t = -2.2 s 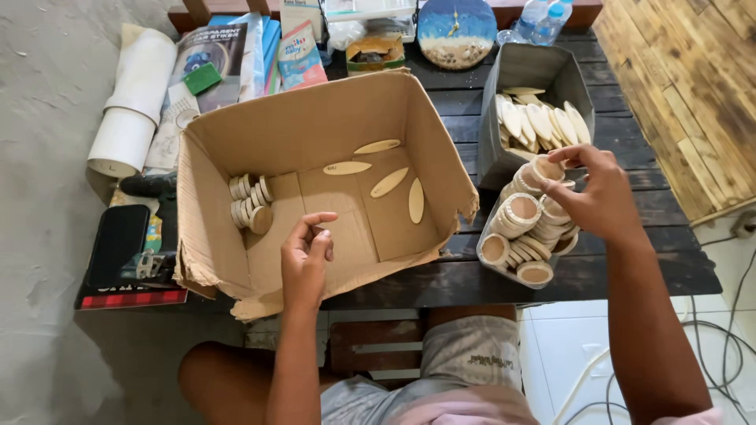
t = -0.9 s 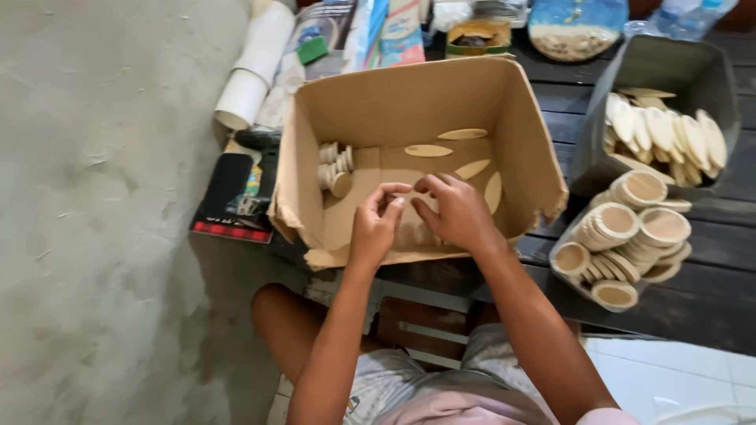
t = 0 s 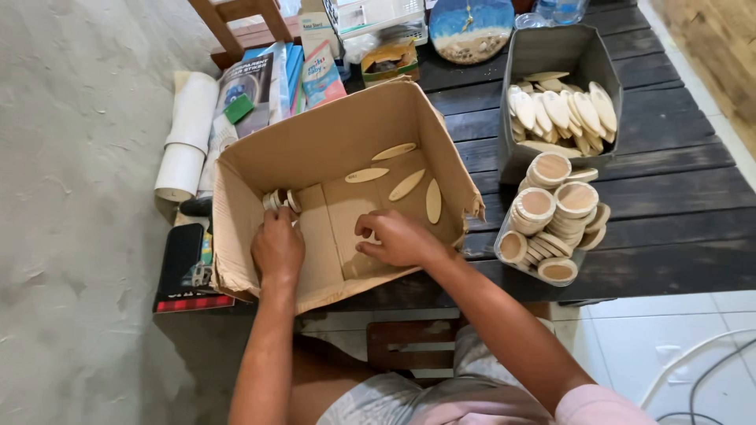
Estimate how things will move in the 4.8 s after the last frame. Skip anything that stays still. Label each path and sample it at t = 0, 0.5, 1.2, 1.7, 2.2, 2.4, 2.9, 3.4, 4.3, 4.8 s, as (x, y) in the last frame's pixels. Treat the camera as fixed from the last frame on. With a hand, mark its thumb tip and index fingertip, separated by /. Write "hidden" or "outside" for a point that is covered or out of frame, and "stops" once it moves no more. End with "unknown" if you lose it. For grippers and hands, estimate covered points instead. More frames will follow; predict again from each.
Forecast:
round wooden disc with pale rim: (292, 220) (292, 220) (299, 224) (326, 228) (343, 225) (348, 225) (349, 239) (343, 235) (343, 224) (346, 236)
left hand: (296, 228)/(290, 221) (299, 221)/(293, 214) (302, 229)/(302, 219) (321, 238)/(321, 230) (344, 237)/(343, 233) (334, 240)/(335, 213) (337, 229)/(346, 251) (334, 224)/(340, 245) (350, 241)/(337, 204) (340, 229)/(335, 223)
right hand: (360, 246)/(362, 234) (360, 245)/(361, 236) (364, 242)/(364, 233) (367, 235)/(359, 211) (362, 236)/(355, 212) (363, 237)/(353, 206) (360, 254)/(348, 220) (357, 248)/(346, 217) (356, 237)/(347, 205) (361, 235)/(348, 214)

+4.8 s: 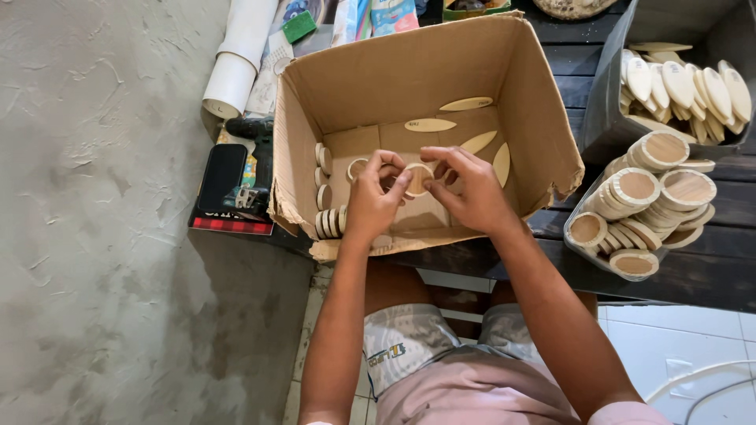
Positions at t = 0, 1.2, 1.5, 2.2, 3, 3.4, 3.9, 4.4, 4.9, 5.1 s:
round wooden disc with pale rim: (417, 179) (423, 181) (415, 167) (417, 163) (414, 170) (419, 168) (419, 167) (428, 170) (422, 166) (421, 168)
left hand: (407, 172)/(402, 165) (413, 175)/(416, 161) (418, 188)/(406, 145) (418, 186)/(407, 147) (406, 177)/(407, 141) (406, 193)/(403, 139) (412, 183)/(403, 141) (425, 193)/(419, 151) (421, 185)/(408, 150) (422, 189)/(408, 155)
right hand: (428, 183)/(421, 157) (436, 167)/(443, 179) (435, 168)/(432, 158) (435, 169)/(427, 149) (425, 186)/(425, 179) (429, 183)/(430, 154) (428, 185)/(439, 163) (426, 180)/(444, 186) (428, 183)/(434, 147) (425, 185)/(429, 144)

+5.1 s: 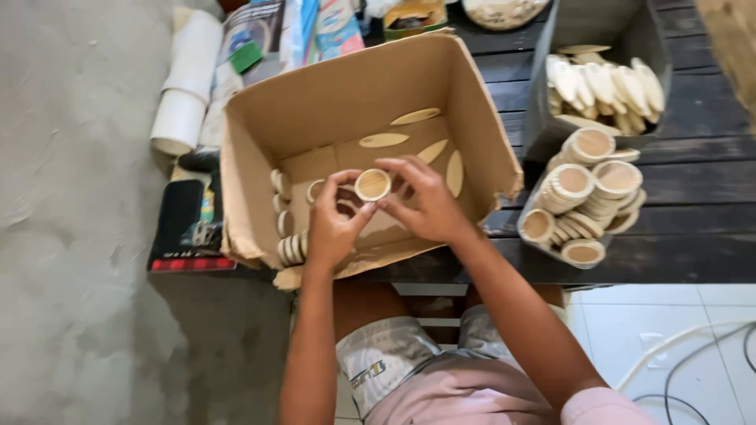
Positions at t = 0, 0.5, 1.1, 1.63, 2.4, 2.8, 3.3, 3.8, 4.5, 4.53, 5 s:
round wooden disc with pale rim: (372, 184) (395, 192) (600, 175) (580, 175) stops
round wooden disc with pale rim: hidden hidden hidden hidden hidden (334, 224) (367, 198) (385, 187) (391, 190) (391, 190) (381, 191)
left hand: (376, 205)/(359, 173) (360, 199)/(354, 168) (360, 202)/(352, 174) (361, 202)/(354, 174) (332, 198)/(332, 176) (335, 230)/(331, 205) (367, 199)/(357, 189) (375, 179)/(373, 181) (381, 183)/(382, 183) (380, 183)/(382, 184) (369, 181)/(372, 183)
right hand: (377, 201)/(376, 160) (397, 211)/(399, 181) (584, 191)/(616, 176) (571, 193)/(596, 175) (575, 221)/(582, 209) (389, 232)/(389, 224) (387, 210)/(378, 183) (395, 206)/(385, 167) (408, 179)/(401, 187) (407, 179)/(401, 187) (391, 204)/(388, 172)

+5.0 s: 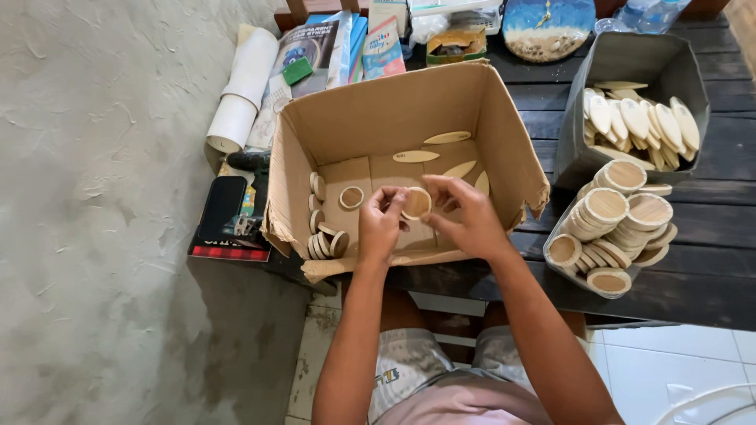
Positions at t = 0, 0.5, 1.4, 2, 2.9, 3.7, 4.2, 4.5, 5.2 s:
round wooden disc with pale rim: (415, 203) (419, 202) (422, 210) (425, 196) (428, 202) (425, 195) (426, 197) (428, 196) (432, 194)
left hand: (404, 192)/(407, 194) (405, 196)/(406, 197) (411, 197)/(413, 204) (410, 214)/(410, 174) (419, 219)/(427, 181) (406, 200)/(418, 182) (421, 204)/(420, 175) (421, 205)/(421, 178) (414, 202)/(420, 182)
right hand: (423, 216)/(424, 185) (426, 221)/(421, 183) (438, 202)/(436, 217) (429, 215)/(430, 173) (429, 222)/(431, 183) (433, 210)/(445, 192) (424, 218)/(433, 199) (426, 217)/(430, 178) (424, 209)/(446, 183)

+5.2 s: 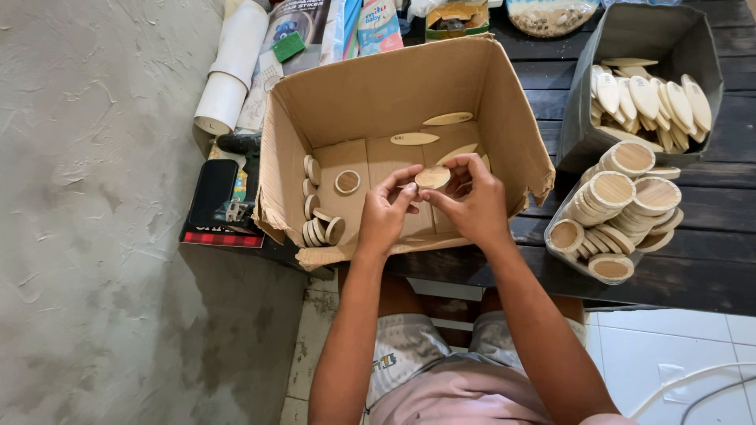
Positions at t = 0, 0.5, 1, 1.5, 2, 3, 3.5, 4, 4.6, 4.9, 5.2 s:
round wooden disc with pale rim: (431, 178) (423, 179) (421, 180) (425, 180) (460, 205) (673, 191) (671, 192) (662, 192) stops
round wooden disc with pale rim: (347, 181) (347, 181) (347, 181) (347, 181) (347, 181) (347, 181) (347, 181) (347, 181) (355, 181) (421, 185) (433, 188)
left hand: (413, 187)/(419, 165) (403, 179)/(410, 182) (405, 178)/(407, 188) (408, 184)/(409, 190) (402, 183)/(409, 189) (403, 186)/(411, 190) (403, 187)/(411, 190) (411, 185)/(412, 183) (355, 193)/(353, 173) (431, 203)/(422, 167) (441, 207)/(433, 170)
right hand: (423, 194)/(446, 167) (433, 189)/(438, 199) (427, 197)/(434, 167) (426, 199)/(437, 160) (450, 228)/(473, 183) (668, 212)/(699, 181) (661, 211)/(710, 178) (496, 232)/(499, 208) (425, 208)/(427, 189) (441, 195)/(434, 175) (444, 190)/(443, 187)

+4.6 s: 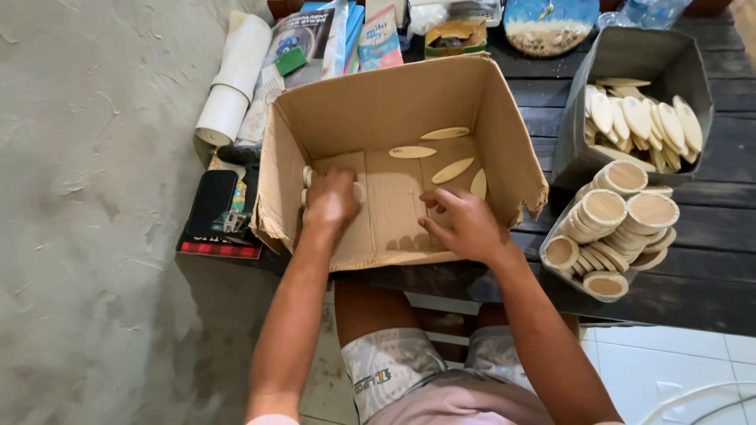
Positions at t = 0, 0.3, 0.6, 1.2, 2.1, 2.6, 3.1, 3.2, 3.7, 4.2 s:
round wooden disc with pale rim: (353, 192) (418, 198) (429, 201) (424, 196) (424, 203) stops
left hand: (353, 204)/(351, 184) (427, 216)/(419, 181) (437, 220)/(429, 184) (407, 201)/(412, 195) (413, 205)/(416, 201) (413, 206)/(415, 201) (413, 207)/(414, 203) (412, 204)/(415, 201) (408, 201)/(411, 203) (404, 201)/(408, 193)
right hand: (421, 221)/(424, 202) (437, 208)/(430, 188) (440, 203)/(439, 200) (440, 203)/(438, 201) (441, 209)/(442, 209) (438, 212)/(441, 210) (438, 209)/(443, 214) (438, 209)/(444, 214) (439, 206)/(440, 212) (425, 224)/(426, 183)

